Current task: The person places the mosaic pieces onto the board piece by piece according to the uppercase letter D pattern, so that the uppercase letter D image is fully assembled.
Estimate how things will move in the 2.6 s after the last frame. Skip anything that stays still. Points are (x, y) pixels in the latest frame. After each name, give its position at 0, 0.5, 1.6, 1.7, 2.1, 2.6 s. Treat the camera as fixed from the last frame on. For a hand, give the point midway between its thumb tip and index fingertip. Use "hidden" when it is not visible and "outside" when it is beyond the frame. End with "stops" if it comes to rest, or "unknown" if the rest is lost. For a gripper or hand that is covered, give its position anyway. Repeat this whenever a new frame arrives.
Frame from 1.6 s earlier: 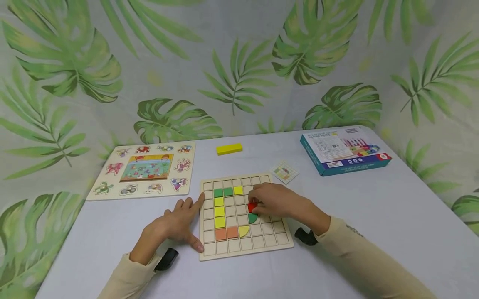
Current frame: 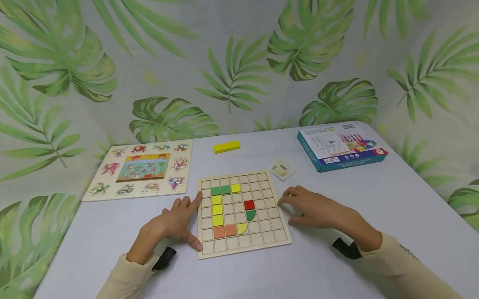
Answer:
green quarter-circle mosaic tile: (308, 214) (308, 214) (276, 195) (269, 194) (250, 193) (247, 196)
right hand: (287, 214) (306, 214) (276, 196) (270, 194) (252, 191) (249, 194)

